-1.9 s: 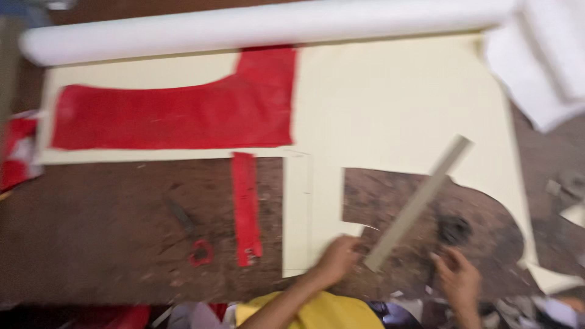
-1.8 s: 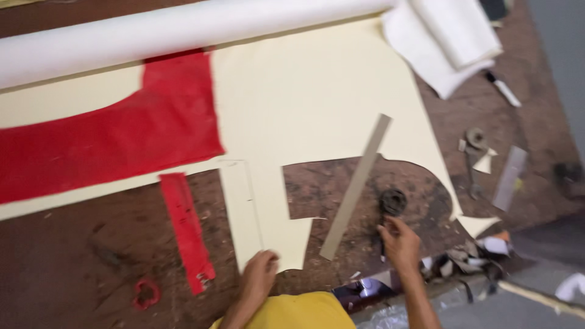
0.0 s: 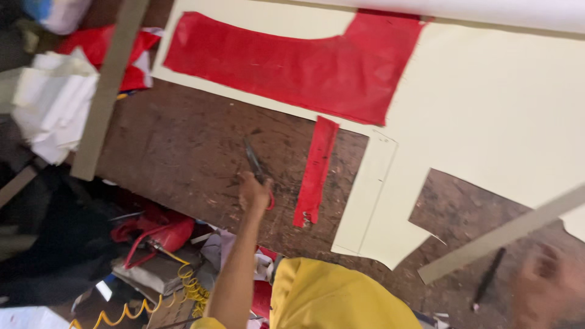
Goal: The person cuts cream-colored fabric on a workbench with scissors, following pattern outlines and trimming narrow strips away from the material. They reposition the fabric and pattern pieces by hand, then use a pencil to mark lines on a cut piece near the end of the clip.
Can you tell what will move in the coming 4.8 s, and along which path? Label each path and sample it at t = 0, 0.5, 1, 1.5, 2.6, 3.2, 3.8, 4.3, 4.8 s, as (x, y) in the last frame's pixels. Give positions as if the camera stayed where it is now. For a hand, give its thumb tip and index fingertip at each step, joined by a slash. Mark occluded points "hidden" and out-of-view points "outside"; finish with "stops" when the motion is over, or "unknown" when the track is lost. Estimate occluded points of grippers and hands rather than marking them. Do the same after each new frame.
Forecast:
red-handled scissors: (260, 175) (393, 220) (384, 306) (352, 309) (355, 282) (355, 284) (358, 274) (364, 261) (369, 243)
left hand: (272, 180)/(252, 174) (389, 242)/(399, 225) (344, 260)/(353, 247) (344, 255)/(348, 251) (342, 258)/(348, 254) stops

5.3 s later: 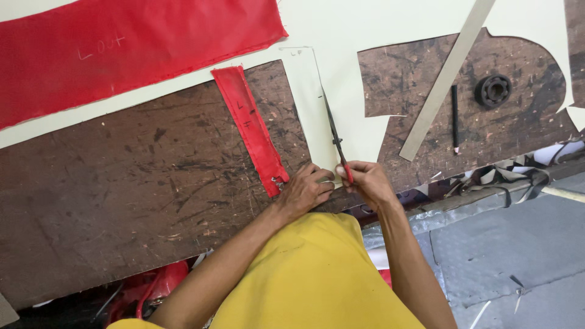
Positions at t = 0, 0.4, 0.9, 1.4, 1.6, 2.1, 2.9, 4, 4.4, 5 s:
red-handled scissors: (336, 141) (334, 128) (331, 113) (329, 101) (330, 104) (329, 99) (343, 97) (372, 70) (371, 67) (366, 63)
left hand: (329, 196)/(332, 189) (329, 196)/(332, 189) (329, 196)/(331, 190) (330, 196)/(332, 190) (329, 197)/(332, 191) (327, 196)/(330, 193) (334, 120)/(329, 107) (341, 126)/(330, 102) stops
right hand: (339, 171)/(338, 172) (337, 157)/(337, 159) (332, 140)/(332, 142) (331, 130)/(330, 133) (332, 131)/(331, 133) (336, 127)/(334, 130) (357, 124)/(355, 125) (411, 80)/(403, 79) (409, 74)/(402, 74) (404, 69)/(398, 69)

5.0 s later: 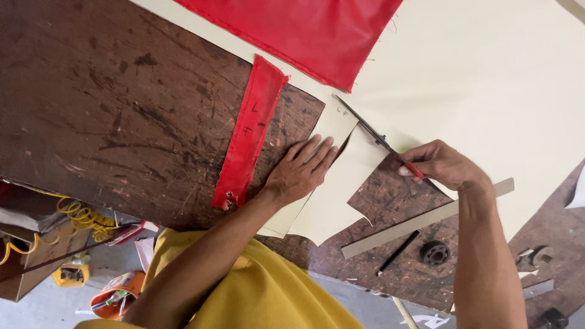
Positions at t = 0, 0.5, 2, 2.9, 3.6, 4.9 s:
red-handled scissors: (380, 140) (378, 138) (308, 157) (304, 147) (304, 193) (301, 235)
cream fabric strip with white back: (311, 169) (311, 169) (311, 169) (311, 169) (311, 169) (273, 216)
left hand: (324, 173)/(333, 148) (323, 173)/(333, 149) (310, 83)/(319, 81) (308, 89)/(315, 85) (300, 141)/(310, 131) (304, 200)/(300, 193)
right hand: (401, 172)/(396, 167) (400, 170)/(394, 163) (301, 185)/(294, 184) (289, 172)/(284, 172) (289, 224)/(287, 217) (292, 272)/(292, 256)

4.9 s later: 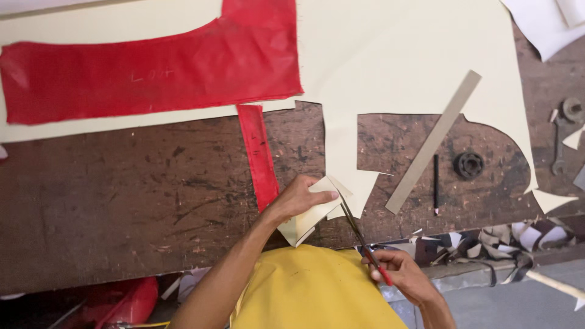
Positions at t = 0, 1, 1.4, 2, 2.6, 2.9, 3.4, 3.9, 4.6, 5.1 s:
red-handled scissors: (360, 238) (361, 227) (360, 225) (377, 219) (480, 220) (468, 230) (473, 204) (472, 202) (481, 202) (481, 202)
cream fabric strip with white back: (311, 212) (314, 217) (315, 217) (314, 209) (348, 105) (336, 153) (334, 158) (332, 158) (325, 162) (328, 161)
left hand: (334, 197)/(331, 197) (340, 204)/(338, 201) (341, 204)/(338, 202) (340, 191)/(339, 187) (360, 142)/(359, 135) (340, 209)/(339, 202) (338, 205)/(331, 179) (337, 212)/(326, 189) (337, 195)/(335, 157) (337, 193)/(334, 155)
right hand: (372, 274)/(365, 263) (377, 266)/(371, 257) (377, 266)/(371, 258) (386, 255)/(382, 250) (458, 239)/(456, 238) (455, 237)/(456, 238) (452, 222)/(466, 222) (450, 224)/(460, 222) (363, 200)/(367, 188) (343, 203)/(352, 189)

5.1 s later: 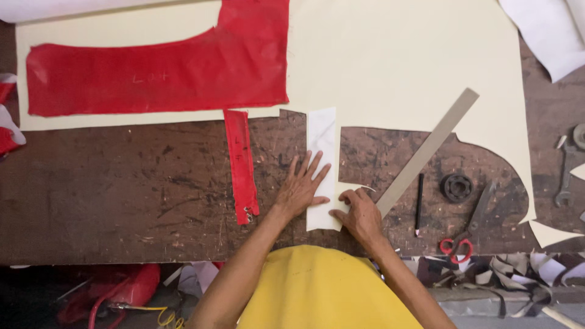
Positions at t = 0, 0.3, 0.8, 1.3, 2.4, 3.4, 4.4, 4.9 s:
black pencil: (420, 204) (420, 204) (420, 204) (420, 204) (420, 204) (420, 204) (420, 204) (438, 192)
left hand: (329, 202)/(328, 163) (326, 204)/(327, 163) (327, 203)/(327, 163) (327, 205)/(327, 166) (329, 204)/(326, 165) (319, 208)/(308, 194) (323, 175)/(322, 144) (323, 168)/(331, 123)
right hand: (333, 213)/(343, 199) (333, 213)/(344, 200) (334, 211)/(345, 200) (334, 211)/(346, 200) (329, 211)/(345, 197) (347, 214)/(358, 203) (423, 209)/(446, 204) (430, 200)/(436, 195)

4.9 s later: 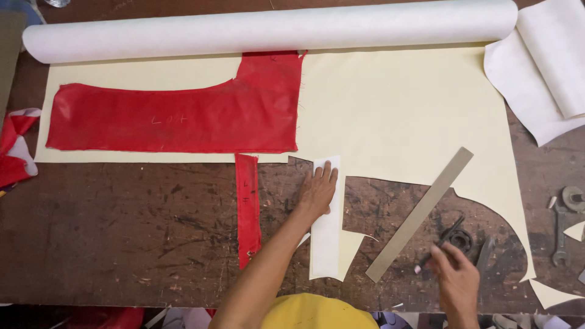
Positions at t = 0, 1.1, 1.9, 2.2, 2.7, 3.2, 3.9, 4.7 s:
red-handled scissors: (483, 263) (483, 263) (483, 263) (483, 263) (483, 263) (483, 263) (473, 271) (474, 280)
black pencil: (440, 244) (367, 177) (391, 193) (423, 263) (427, 265) (429, 249) (425, 267) (425, 267)
left hand: (324, 210)/(333, 167) (322, 207)/(332, 167) (323, 207)/(332, 170) (317, 200)/(329, 172) (316, 231)/(321, 198) (317, 240)/(317, 227) (314, 243)/(309, 230) (322, 240)/(326, 209)
right hand: (431, 249)/(436, 244) (360, 173)/(360, 170) (378, 189)/(378, 190) (416, 261)/(426, 266) (419, 276)/(431, 270) (408, 261)/(417, 253) (455, 282)/(464, 277) (461, 304)/(473, 303)

